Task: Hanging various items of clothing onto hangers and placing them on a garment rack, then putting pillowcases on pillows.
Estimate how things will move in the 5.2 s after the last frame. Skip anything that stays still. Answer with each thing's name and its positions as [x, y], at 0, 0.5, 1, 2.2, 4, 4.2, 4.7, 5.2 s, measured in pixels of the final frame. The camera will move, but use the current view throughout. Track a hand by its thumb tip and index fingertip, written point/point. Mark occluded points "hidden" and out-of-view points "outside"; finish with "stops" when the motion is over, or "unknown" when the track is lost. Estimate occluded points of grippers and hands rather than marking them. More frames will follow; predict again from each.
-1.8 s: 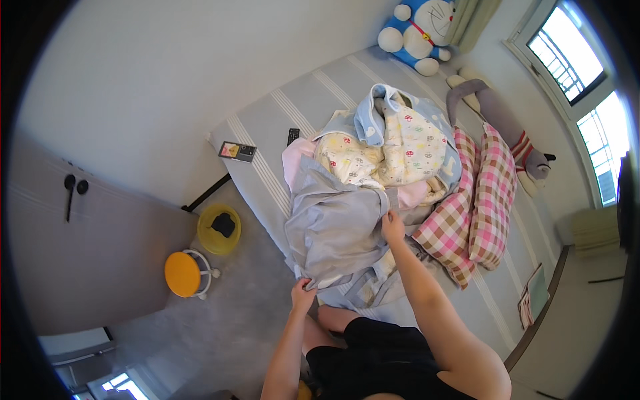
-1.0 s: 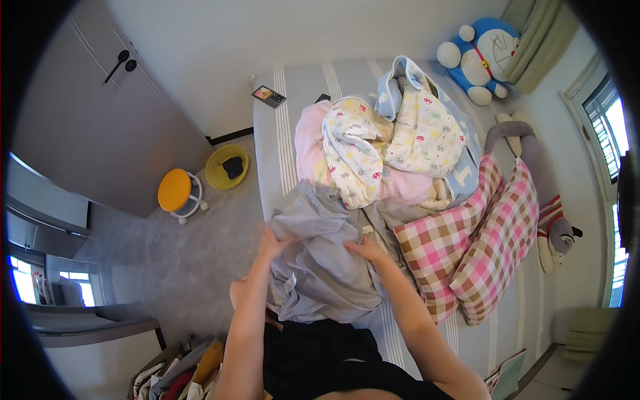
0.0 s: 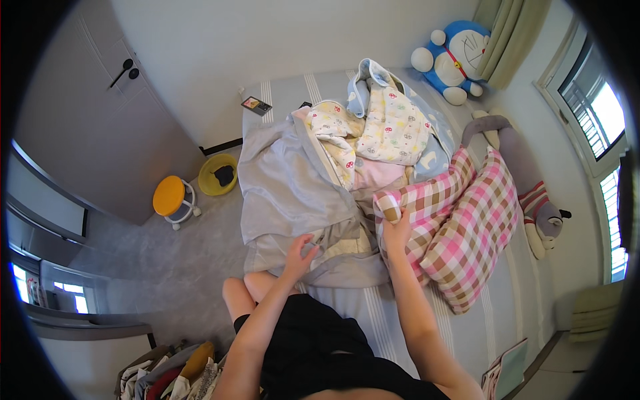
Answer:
grey and cream pillowcase: [290, 190] [290, 190] [290, 190] [290, 190] [273, 173] [280, 177] [268, 186] [279, 205]
pink and brown checked pillow: [425, 210] [393, 200] [388, 202] [305, 236] [340, 285] [331, 289] [345, 272] [336, 286]
left hand: [318, 247]/[310, 231] [327, 229]/[327, 227] [370, 251]/[364, 237] [286, 268]/[283, 257] [260, 222]/[265, 215] [258, 209]/[263, 201] [263, 226]/[264, 225] [286, 242]/[283, 239]
right hand: [385, 214]/[397, 205] [368, 212]/[369, 206] [395, 232]/[401, 222] [296, 210]/[310, 195] [336, 265]/[328, 258] [324, 267]/[316, 263] [338, 225]/[339, 221] [305, 222]/[313, 211]

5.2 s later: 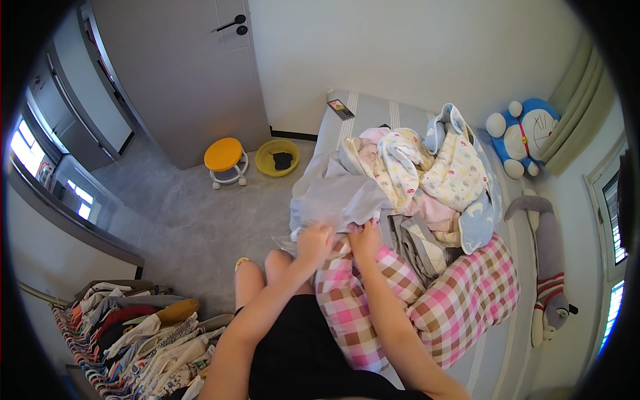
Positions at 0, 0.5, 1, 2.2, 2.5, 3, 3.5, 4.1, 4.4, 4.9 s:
grey and cream pillowcase: [338, 200] [346, 206] [318, 205] [316, 208] [327, 206] [335, 217] [329, 206] [325, 204] [316, 204] [318, 198]
pink and brown checked pillow: [355, 295] [361, 301] [346, 296] [342, 302] [343, 302] [347, 299] [350, 294] [351, 292] [322, 291] [325, 297]
left hand: [335, 233]/[333, 229] [354, 244]/[354, 240] [339, 227]/[341, 208] [344, 234]/[351, 221] [347, 239]/[354, 230] [289, 230]/[287, 224] [313, 232]/[313, 225] [318, 256]/[309, 252] [280, 227]/[280, 221] [297, 254]/[299, 242]
right hand: [354, 225]/[365, 219] [366, 225]/[371, 221] [342, 248]/[349, 226] [359, 256]/[357, 247] [366, 248]/[371, 240] [389, 255]/[391, 244] [323, 238]/[335, 226] [328, 198]/[328, 197] [318, 252]/[322, 248] [315, 220]/[312, 199]

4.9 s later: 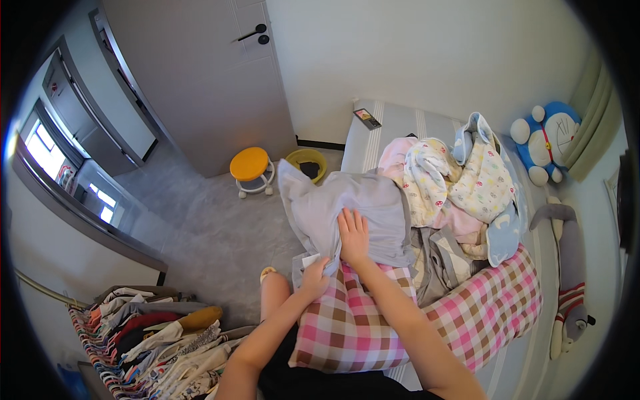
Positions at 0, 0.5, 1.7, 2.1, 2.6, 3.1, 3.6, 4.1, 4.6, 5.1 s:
grey and cream pillowcase: [345, 212] [343, 217] [327, 214] [324, 215] [337, 220] [328, 222] [340, 224] [365, 186] [371, 184] [370, 176]
pink and brown checked pillow: [350, 310] [347, 314] [344, 301] [333, 308] [345, 313] [338, 320] [336, 313] [353, 266] [388, 261] [399, 224]
left hand: [323, 267]/[326, 255] [317, 240]/[317, 230] [314, 270]/[311, 244] [338, 229]/[337, 218] [359, 254]/[360, 239] [329, 231]/[333, 220] [318, 270]/[320, 257] [325, 224]/[312, 203] [346, 236]/[346, 224] [360, 260]/[355, 261]
right hand: [342, 234]/[339, 213] [338, 261]/[336, 246] [391, 231]/[397, 211] [358, 246]/[356, 241] [384, 238]/[385, 236] [350, 283]/[352, 275] [376, 261]/[384, 246] [411, 206]/[426, 195] [367, 272]/[376, 247] [413, 227]/[422, 211]

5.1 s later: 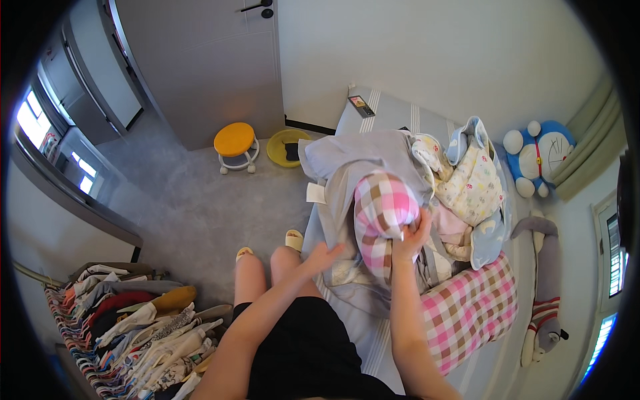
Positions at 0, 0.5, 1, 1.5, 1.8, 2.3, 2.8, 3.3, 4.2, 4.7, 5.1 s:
grey and cream pillowcase: [358, 162] [339, 182] [335, 176] [358, 186] [352, 190] [353, 198] [358, 208] [347, 193] [349, 192] [347, 200] [349, 210]
pink and brown checked pillow: [385, 215] [346, 257] [336, 251] [348, 257] [345, 267] [347, 279] [348, 282] [358, 236] [366, 247] [360, 249] [376, 270]
left hand: [341, 248]/[334, 248] [290, 261]/[288, 254] [342, 270]/[347, 257] [340, 251]/[346, 244] [359, 264]/[361, 252] [320, 246]/[319, 243] [300, 232]/[295, 226] [294, 290]/[297, 268] [319, 268]/[321, 253] [315, 288]/[311, 285] [317, 257]/[317, 254]
right hand: [399, 219]/[411, 204] [325, 278]/[323, 259] [394, 229]/[399, 217] [408, 275]/[397, 283] [403, 265]/[410, 257] [408, 241]/[411, 231] [348, 285]/[352, 267] [378, 233]/[378, 220] [343, 246]/[343, 225] [327, 262]/[324, 250] [342, 279]/[344, 268]

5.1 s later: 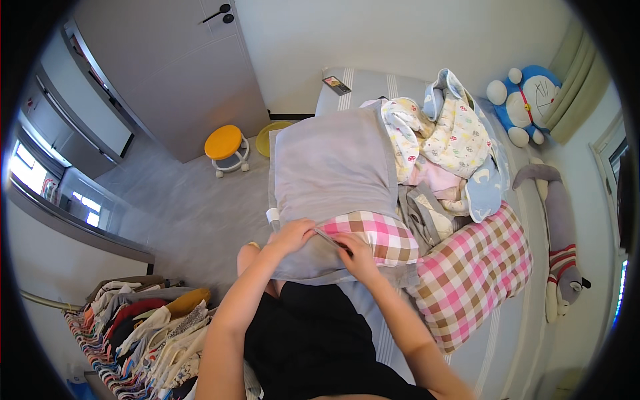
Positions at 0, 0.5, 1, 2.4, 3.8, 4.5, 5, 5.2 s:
grey and cream pillowcase: [335, 180] [332, 181] [326, 199] [309, 151] [443, 245] outside outside outside
pink and brown checked pillow: [372, 236] [342, 222] hidden hidden hidden hidden hidden hidden
left hand: [313, 232]/[313, 229] [356, 275]/[354, 268] [327, 230]/[324, 222] [283, 145]/[284, 153] [413, 217]/[419, 211] outside [363, 390]/[366, 384] [374, 367]/[373, 366]
right hand: [340, 250]/[340, 239] [364, 239]/[372, 228] [368, 238]/[373, 243] [288, 167]/[310, 153] [383, 301]/[382, 312] outside outside outside/[367, 393]

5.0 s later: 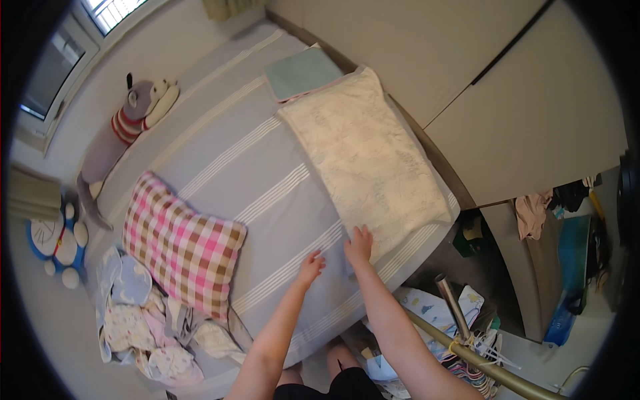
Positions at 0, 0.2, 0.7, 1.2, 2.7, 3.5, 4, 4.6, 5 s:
grey and cream pillowcase: [368, 160] [357, 166] [372, 177] [328, 213] [328, 213] [328, 213] [328, 213] hidden hidden
grey and cream pillowcase: [208, 335] [208, 335] [208, 335] [208, 335] outside outside outside outside [197, 391]
left hand: [322, 257]/[319, 250] [297, 268]/[299, 263] [318, 269]/[320, 266] [255, 307]/[255, 301] outside outside outside outside [251, 391]/[242, 391]
right hand: [346, 239]/[354, 223] [329, 235]/[328, 235] [388, 237]/[393, 238] [274, 292]/[275, 289] [221, 392]/[211, 397] outside [220, 392]/[223, 386] [138, 399]/outside [189, 359]/[178, 359]

